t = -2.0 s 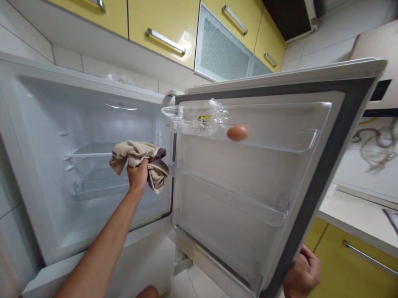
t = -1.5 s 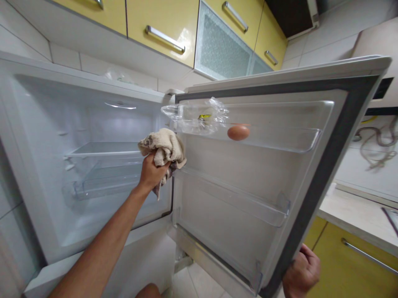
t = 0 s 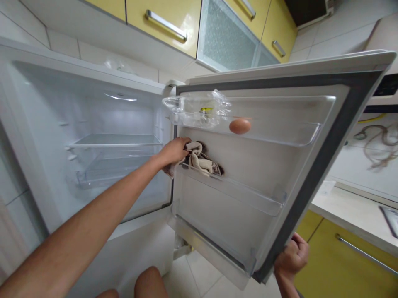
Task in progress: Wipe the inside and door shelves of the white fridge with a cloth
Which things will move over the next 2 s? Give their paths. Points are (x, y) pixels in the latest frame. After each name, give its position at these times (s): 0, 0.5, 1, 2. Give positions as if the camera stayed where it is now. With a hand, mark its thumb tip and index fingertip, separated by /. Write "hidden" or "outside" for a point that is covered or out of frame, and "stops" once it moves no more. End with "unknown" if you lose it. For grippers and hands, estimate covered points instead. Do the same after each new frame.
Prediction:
beige and brown cloth: (198, 160) (220, 161) (254, 163) (177, 142)

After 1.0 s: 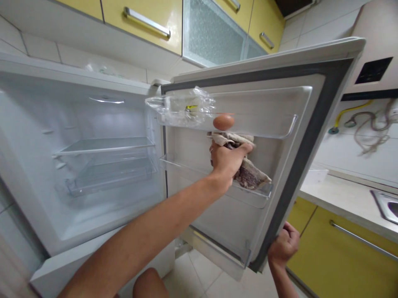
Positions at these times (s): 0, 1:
beige and brown cloth: (240, 159) (164, 144)
left hand: (253, 144)/(239, 142) (160, 133)/(154, 134)

